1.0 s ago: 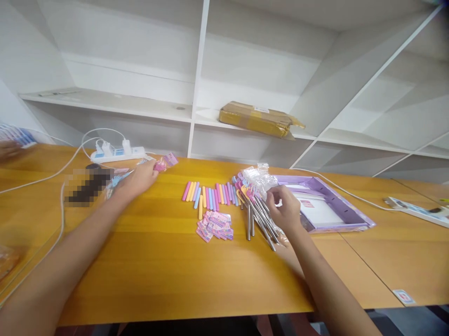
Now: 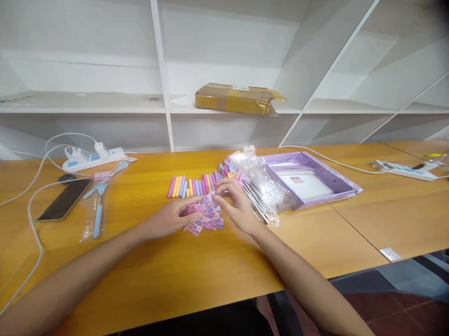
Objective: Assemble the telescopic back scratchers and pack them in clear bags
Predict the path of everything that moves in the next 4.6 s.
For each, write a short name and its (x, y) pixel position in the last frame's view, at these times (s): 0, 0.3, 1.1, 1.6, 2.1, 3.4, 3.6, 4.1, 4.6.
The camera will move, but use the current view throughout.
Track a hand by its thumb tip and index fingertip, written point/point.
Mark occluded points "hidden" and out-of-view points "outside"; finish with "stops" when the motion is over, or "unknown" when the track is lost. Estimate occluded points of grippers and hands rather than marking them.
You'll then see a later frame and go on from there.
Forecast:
pink back scratcher: (188, 211) (180, 196) (199, 207) (206, 211) (203, 197) (315, 214) (255, 200) (245, 207) (241, 224)
pink handle grip: hidden hidden (181, 222) (185, 223) (185, 211) (159, 182) (166, 184) (161, 189) (161, 189)
clear plastic bag: (189, 211) (177, 200) (246, 151) (342, 98) (260, 181) hidden hidden hidden hidden
pink label card: (209, 203) (220, 192) hidden hidden hidden hidden hidden hidden hidden
left hand: (202, 214)/(206, 199) (194, 196)/(187, 202) (200, 227)/(194, 232) (202, 231)/(205, 233) (201, 212)/(200, 217) (164, 187)/(161, 178) (170, 190)/(167, 182) (156, 186)/(154, 185) (114, 183)/(99, 182)
right hand: (215, 197)/(216, 199) (222, 189)/(222, 195) (251, 183)/(248, 186) (289, 141)/(292, 142) (254, 166)/(259, 165) (275, 206)/(295, 219) (254, 197)/(266, 203) (243, 199)/(247, 202) (245, 196)/(249, 200)

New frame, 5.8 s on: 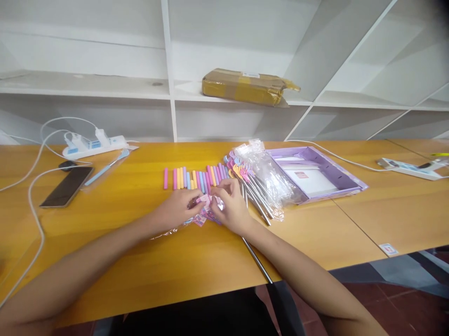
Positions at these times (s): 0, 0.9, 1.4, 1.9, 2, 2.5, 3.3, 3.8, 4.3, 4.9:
pink back scratcher: (251, 251) (251, 251) (251, 251) (251, 251) (251, 251) (251, 251) (251, 251) (251, 251) (251, 251) (235, 244)
blue back scratcher: (188, 217) (191, 204) (198, 205) (210, 205) (210, 204) (213, 192) (226, 216) (293, 246) (277, 168) hidden
blue handle grip: hidden hidden (169, 222) (190, 214) (191, 213) (195, 202) (198, 208) (165, 178) stops
clear plastic bag: (181, 222) (177, 221) (257, 173) (382, 131) outside (260, 154) hidden hidden hidden hidden
left hand: (204, 203)/(195, 209) (207, 213)/(199, 196) (198, 222)/(196, 222) (202, 226)/(200, 228) (201, 224)/(199, 228) (201, 207)/(199, 212) (186, 202)/(188, 209) (165, 178)/(163, 184) (169, 185)/(166, 182) (168, 181)/(166, 175)
right hand: (214, 200)/(212, 196) (210, 201)/(210, 200) (243, 175)/(241, 178) (330, 133)/(318, 134) (378, 101)/(373, 90) (268, 146)/(265, 143) (204, 205)/(223, 223) (272, 224)/(288, 248) (278, 172)/(291, 174) (243, 243)/(255, 248)

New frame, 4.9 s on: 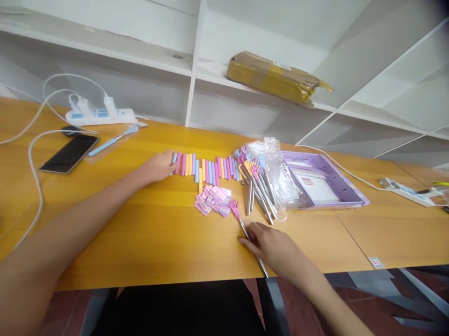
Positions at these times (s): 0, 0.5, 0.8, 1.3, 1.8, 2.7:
pink back scratcher: (248, 236) (282, 182) (271, 187) hidden hidden hidden
blue back scratcher: (119, 137) (119, 137) (119, 137) (147, 158) (181, 185) (185, 218)
blue handle grip: (99, 149) (99, 149) (99, 149) (124, 172) (156, 202) (157, 240)
clear plastic bag: (115, 140) (115, 140) (115, 140) (140, 163) (173, 192) (178, 226)
pink label card: hidden hidden hidden hidden (212, 164) (214, 192)
left hand: (175, 164)/(173, 158) (172, 160)/(174, 155) (137, 138)/(133, 130) unknown
right hand: (244, 236)/(255, 241) (278, 177)/(282, 183) (265, 173)/(272, 181) (244, 172)/(252, 182) (224, 181)/(229, 165) (227, 186)/(223, 187)

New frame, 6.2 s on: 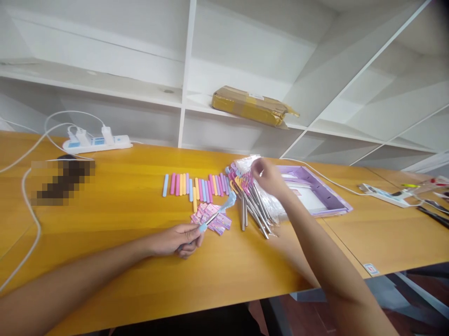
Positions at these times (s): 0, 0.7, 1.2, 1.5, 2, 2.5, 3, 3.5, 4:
blue back scratcher: (217, 213) (229, 238) (306, 179) (266, 191) (261, 196) hidden hidden hidden hidden
blue handle grip: (202, 229) (202, 232) (158, 177) (167, 183) (169, 187) stops
left hand: (201, 230)/(197, 244) (196, 234)/(184, 236) (157, 183)/(151, 170) (166, 190)/(166, 179) (166, 187)/(161, 195) (165, 188)/(163, 195) (162, 191)/(161, 181) stops
right hand: (251, 175)/(250, 172) (213, 230)/(231, 243) (286, 172)/(294, 185) (259, 183)/(263, 184) (253, 186)/(254, 189) (247, 190)/(248, 205) (235, 199)/(240, 213) (243, 192)/(236, 186) (237, 195)/(237, 173)

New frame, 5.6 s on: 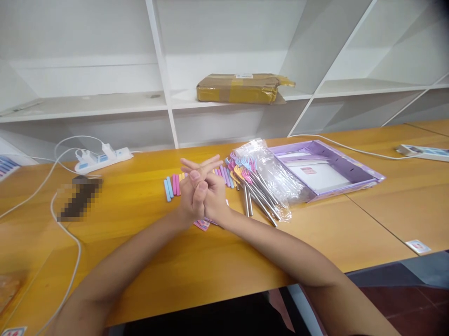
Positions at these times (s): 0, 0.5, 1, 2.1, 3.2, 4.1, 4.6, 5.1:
left hand: (202, 183)/(220, 166) (208, 181)/(223, 156) (207, 181)/(218, 170) (219, 176)/(232, 157) outside/(257, 335) (166, 169)/(214, 225) unknown
right hand: (186, 177)/(178, 177) (190, 170)/(178, 159) (190, 180)/(175, 173) (204, 157)/(191, 144) (254, 147)/(228, 187) (175, 245)/(143, 232) unknown

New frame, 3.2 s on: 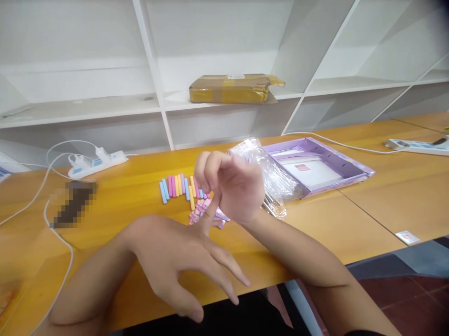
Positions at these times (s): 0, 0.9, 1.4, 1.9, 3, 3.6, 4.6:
blue back scratcher: hidden hidden hidden hidden (257, 180) (271, 165) (224, 195)
blue handle grip: (162, 192) hidden hidden hidden (161, 190) (147, 186) (190, 209)
left hand: outside/(249, 332) (150, 173)/(203, 226) unknown
right hand: (238, 147)/(217, 188) (168, 247)/(136, 235) unknown

